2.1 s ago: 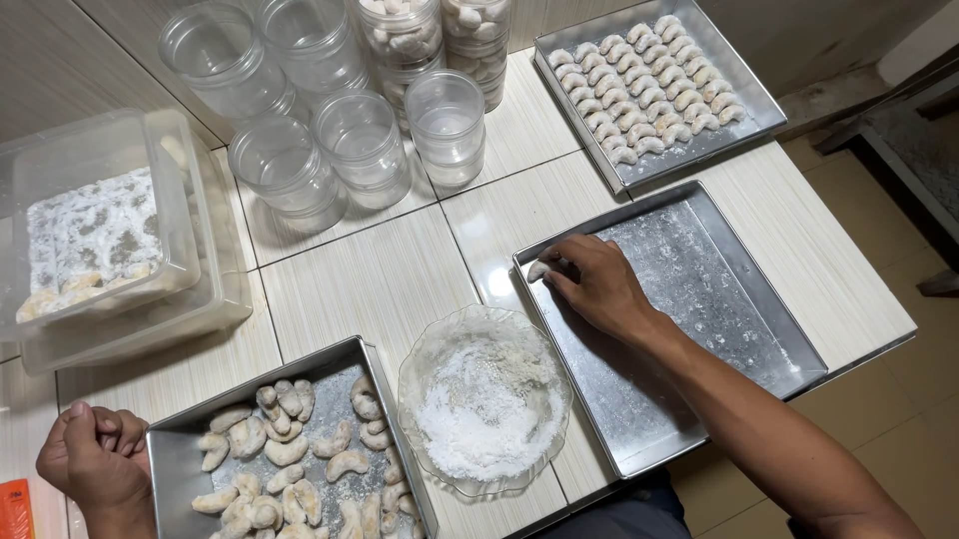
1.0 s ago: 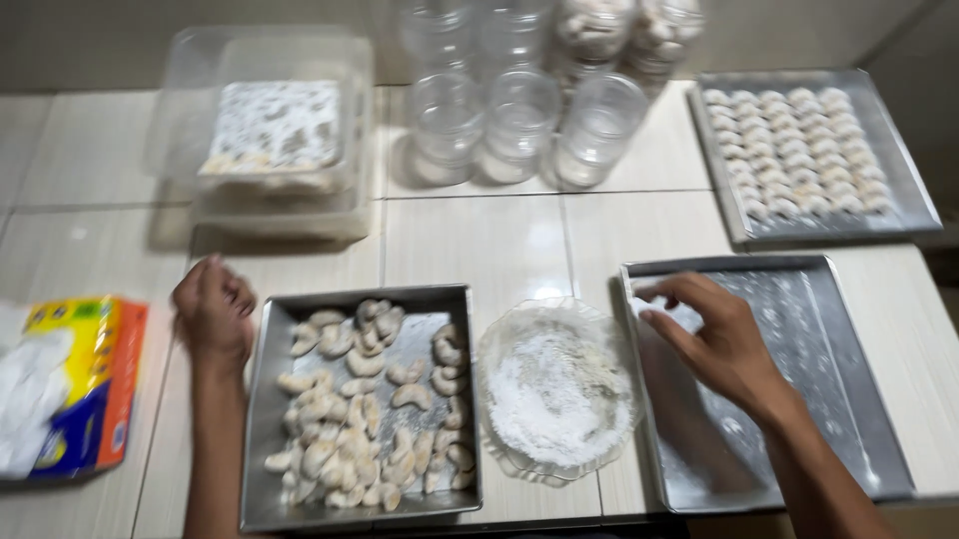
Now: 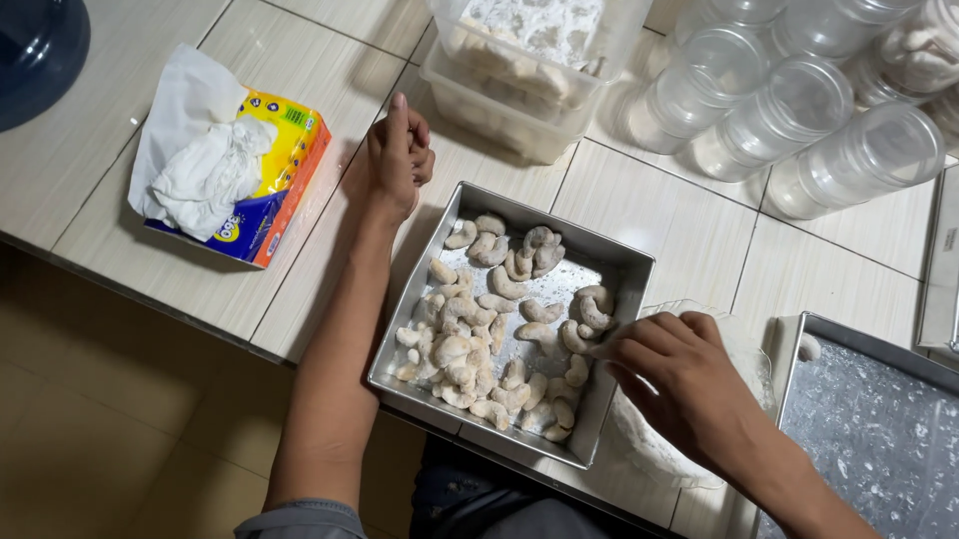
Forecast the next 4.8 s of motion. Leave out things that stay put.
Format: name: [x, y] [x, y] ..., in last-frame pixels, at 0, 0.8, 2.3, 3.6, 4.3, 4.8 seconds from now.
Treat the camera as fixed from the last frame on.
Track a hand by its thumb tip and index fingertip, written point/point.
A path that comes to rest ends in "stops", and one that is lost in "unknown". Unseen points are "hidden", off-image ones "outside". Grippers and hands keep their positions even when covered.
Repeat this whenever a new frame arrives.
sugar-dusted crescent cookie: [536, 419] [538, 420] [689, 355] [678, 425] stops
left hand: [397, 96]/[417, 143] [418, 110]/[418, 148] [421, 111]/[426, 145] [418, 119]/[421, 152] stops
right hand: [606, 370]/[601, 365] [562, 387]/[569, 397] [690, 368]/[700, 342] [695, 438]/[691, 433] [712, 445]/[687, 423] [702, 433]/[695, 426]

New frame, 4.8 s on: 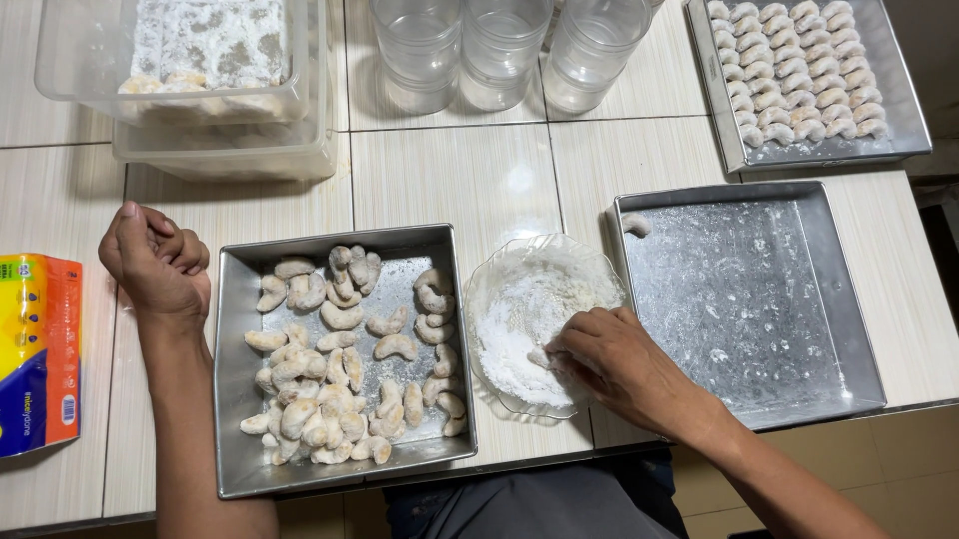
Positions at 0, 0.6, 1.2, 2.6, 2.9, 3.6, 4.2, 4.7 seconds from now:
sugar-dusted crescent cookie: [544, 356] [545, 366] [544, 365] [546, 361] [546, 362] [549, 354] [553, 354] [560, 342]

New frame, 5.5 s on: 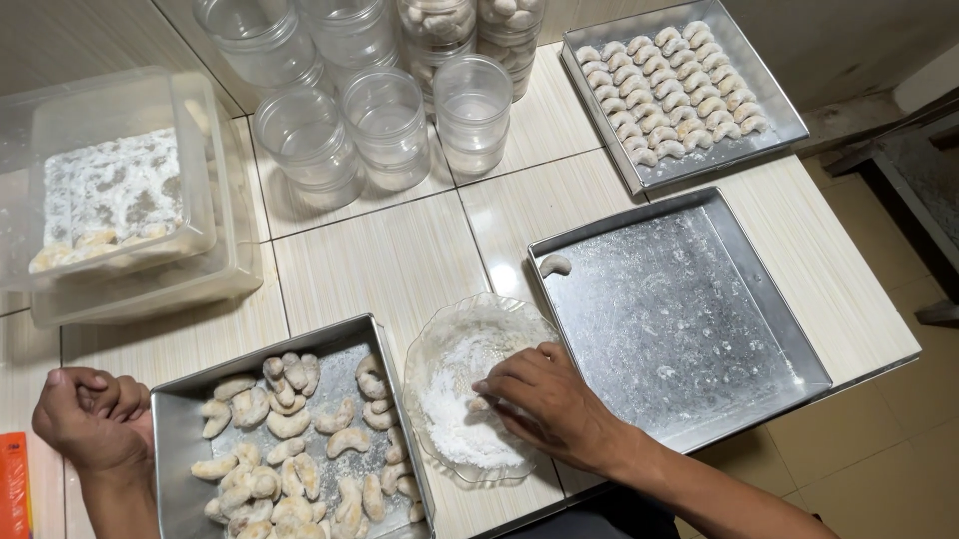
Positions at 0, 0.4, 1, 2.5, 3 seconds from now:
sugar-dusted crescent cookie: [481, 403] [485, 396] [481, 403] [575, 257] [570, 269]
right hand: [492, 410]/[477, 391] [495, 405]/[480, 381] [498, 413]/[480, 392] [590, 264]/[578, 247] [557, 339]/[538, 318]

